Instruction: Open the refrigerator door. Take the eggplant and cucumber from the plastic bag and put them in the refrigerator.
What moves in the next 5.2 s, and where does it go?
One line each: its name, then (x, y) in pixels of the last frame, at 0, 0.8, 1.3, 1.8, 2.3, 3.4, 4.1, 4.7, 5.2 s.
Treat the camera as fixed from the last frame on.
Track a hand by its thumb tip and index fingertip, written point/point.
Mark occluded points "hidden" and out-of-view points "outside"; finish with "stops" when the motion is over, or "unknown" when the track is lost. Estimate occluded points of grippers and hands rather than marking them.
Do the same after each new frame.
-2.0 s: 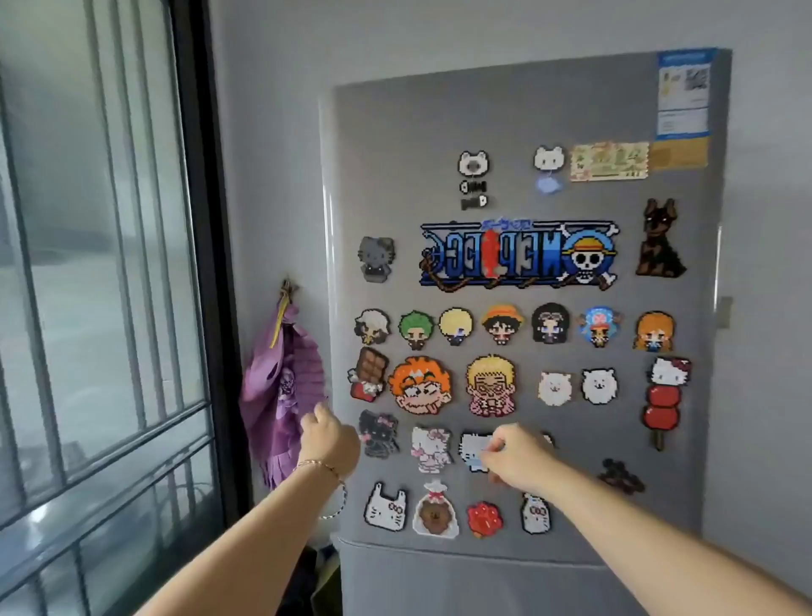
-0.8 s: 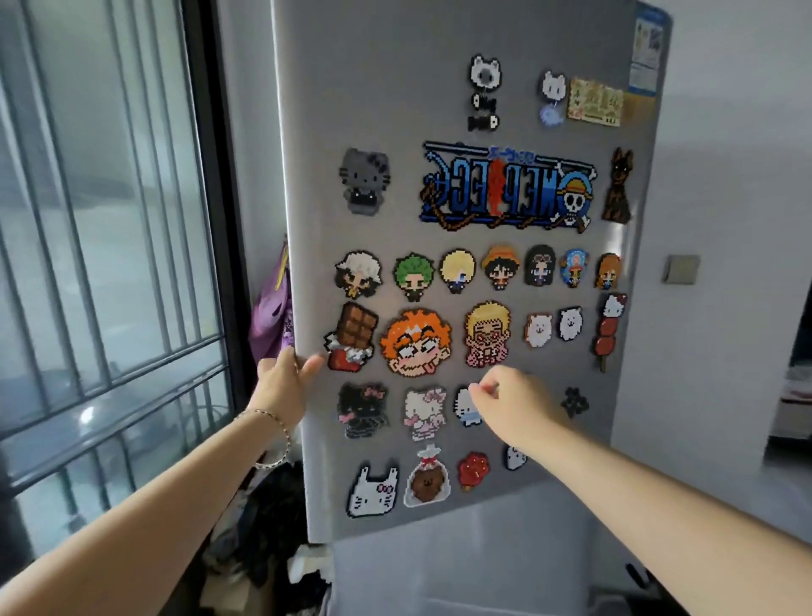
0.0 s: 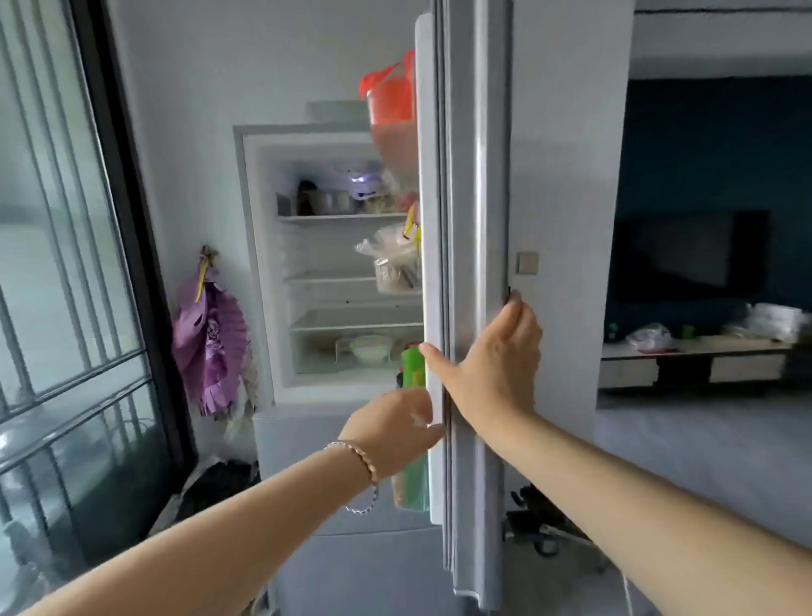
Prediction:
gray refrigerator door with magnets: (457, 279) (609, 271) (659, 270) hidden hidden hidden hidden hidden hidden
left hand: (444, 423)/(430, 425) (572, 383)/(568, 391) (522, 426)/(526, 435) unknown
right hand: (423, 340)/(513, 289) (690, 323)/(741, 292) (613, 376)/(607, 343) unknown

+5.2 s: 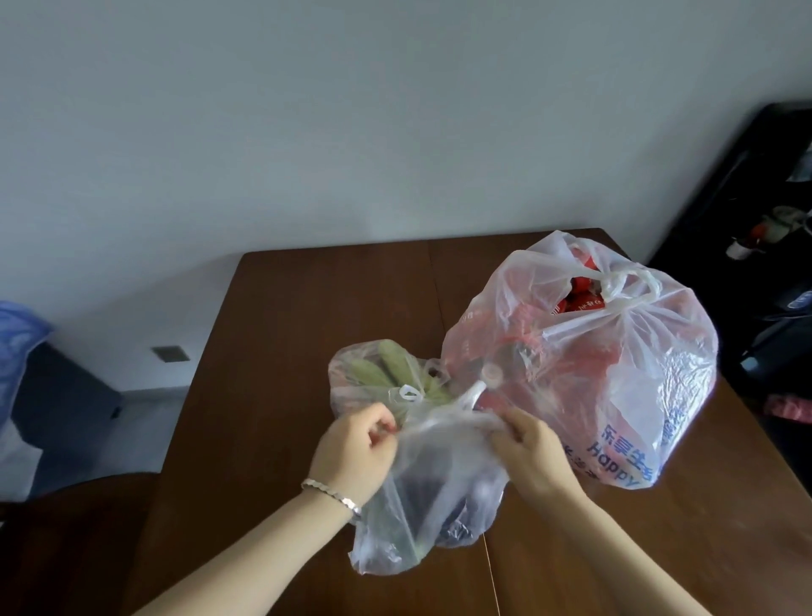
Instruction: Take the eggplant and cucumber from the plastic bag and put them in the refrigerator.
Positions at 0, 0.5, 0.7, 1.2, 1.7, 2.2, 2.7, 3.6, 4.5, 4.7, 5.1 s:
translucent white plastic bag: (425, 489) (442, 509) (442, 501) (430, 514) (442, 473) (454, 499) (424, 500) (423, 491) (419, 453) (419, 453) hidden
round dark purple eggplant: (459, 511) (459, 511) (459, 511) (459, 511) (437, 481) (438, 490) (504, 446) (511, 447) (604, 465) outside hidden
short green cucumber: hidden hidden hidden (391, 494) (391, 494) (391, 494) (391, 494) (411, 466) (487, 333) (701, 416) hidden
left hand: (390, 427)/(397, 430) (457, 457)/(457, 452) (400, 476)/(405, 451) (388, 505)/(396, 442) (372, 495)/(392, 408) (361, 474)/(399, 408) (366, 481)/(367, 493) (424, 469)/(399, 474) (520, 319)/(503, 340) (722, 400)/(694, 408) unknown
right hand: (487, 429)/(477, 431) (533, 346)/(511, 390) (475, 418)/(478, 436) (496, 513)/(469, 422) (408, 515)/(428, 437) (423, 535)/(437, 447) (496, 457)/(520, 385) (486, 449)/(514, 408) (654, 441)/(639, 448) outside unknown

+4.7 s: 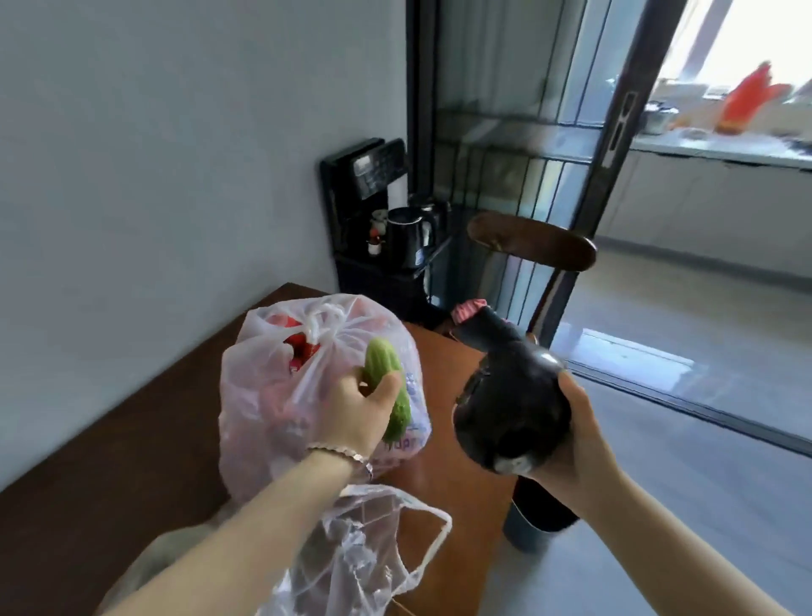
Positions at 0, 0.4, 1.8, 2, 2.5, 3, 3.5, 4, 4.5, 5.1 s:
round dark purple eggplant: (511, 409) outside hidden hidden hidden hidden hidden hidden hidden hidden
short green cucumber: (388, 387) outside hidden hidden hidden hidden hidden hidden hidden hidden
left hand: (397, 364)/(390, 380) outside unknown
right hand: (542, 370)/(501, 378) outside unknown

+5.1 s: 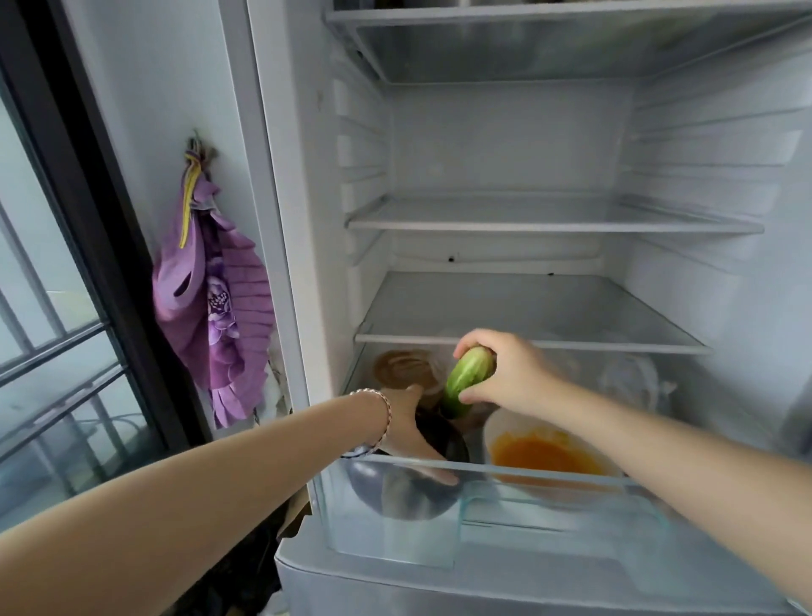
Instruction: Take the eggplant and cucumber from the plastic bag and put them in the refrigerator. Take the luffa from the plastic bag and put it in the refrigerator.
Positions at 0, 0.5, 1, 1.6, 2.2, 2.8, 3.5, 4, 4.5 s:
short green cucumber: (467, 378) (452, 405) hidden hidden hidden hidden hidden hidden hidden
clear refrigerator drawer: (546, 514) (546, 514) (546, 514) (544, 515) (519, 407) (526, 387) hidden hidden hidden
left hand: (395, 436)/(385, 420) (442, 507)/(440, 417) (428, 490)/(446, 414) (486, 436)/(459, 394) (475, 380)/(460, 304) (436, 372)/(445, 314) unknown
right hand: (454, 401)/(451, 360) (438, 417)/(446, 400) (477, 428)/(472, 433) (493, 507)/(505, 430) (479, 407)/(517, 339) (484, 407)/(489, 347) unknown

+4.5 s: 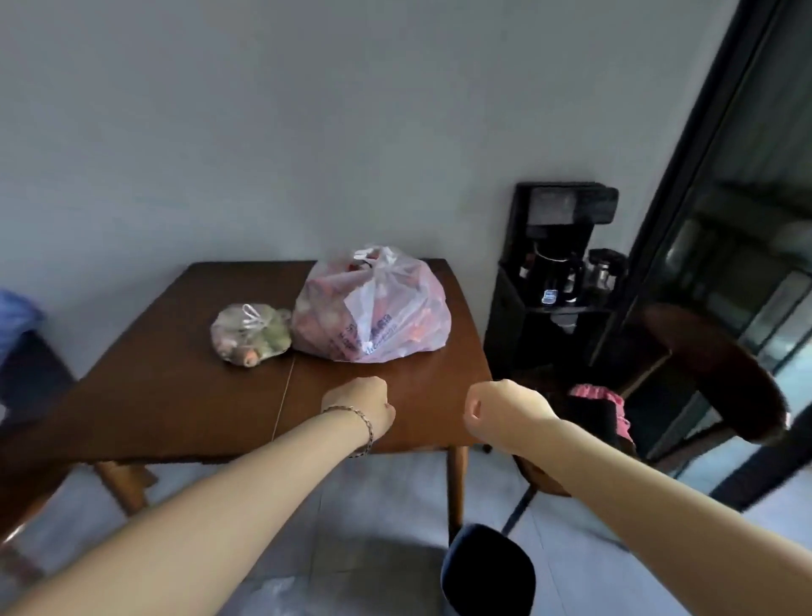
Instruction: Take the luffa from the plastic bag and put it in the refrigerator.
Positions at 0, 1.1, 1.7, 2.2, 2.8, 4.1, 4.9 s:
small clear plastic bag: (251, 333) (251, 329) (248, 324) (254, 321) (266, 340) (270, 357) (261, 328)
left hand: (384, 397)/(385, 400) (252, 323)/(254, 316) (268, 324)/(265, 324) (256, 313)/(246, 319) (262, 322)/(251, 317) (277, 351)/(286, 347) (238, 296)/(227, 313)
right hand: (467, 408)/(467, 414) (274, 293)/(274, 299) (272, 320)/(273, 326) (252, 318)/(253, 316) (275, 332)/(276, 327) (275, 349)/(281, 342) (293, 319)/(291, 329)

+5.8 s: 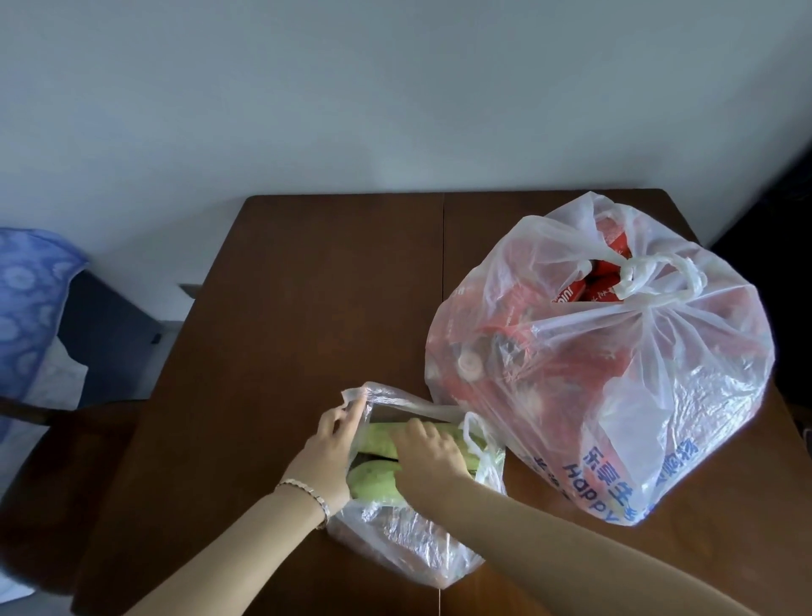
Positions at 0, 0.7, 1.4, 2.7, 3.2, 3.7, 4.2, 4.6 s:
small clear plastic bag: (412, 495) (428, 499) (428, 510) hidden hidden hidden hidden hidden
pale green luffa: (416, 442) (433, 455) (551, 416) hidden hidden hidden hidden hidden
pale green luffa: (393, 484) (393, 484) (447, 500) hidden hidden hidden hidden hidden
left hand: (335, 467)/(360, 379) (325, 446)/(346, 372) (407, 494)/(389, 447) outside unknown
right hand: (411, 464)/(401, 436) (426, 485)/(422, 430) (530, 440)/(541, 420) unknown

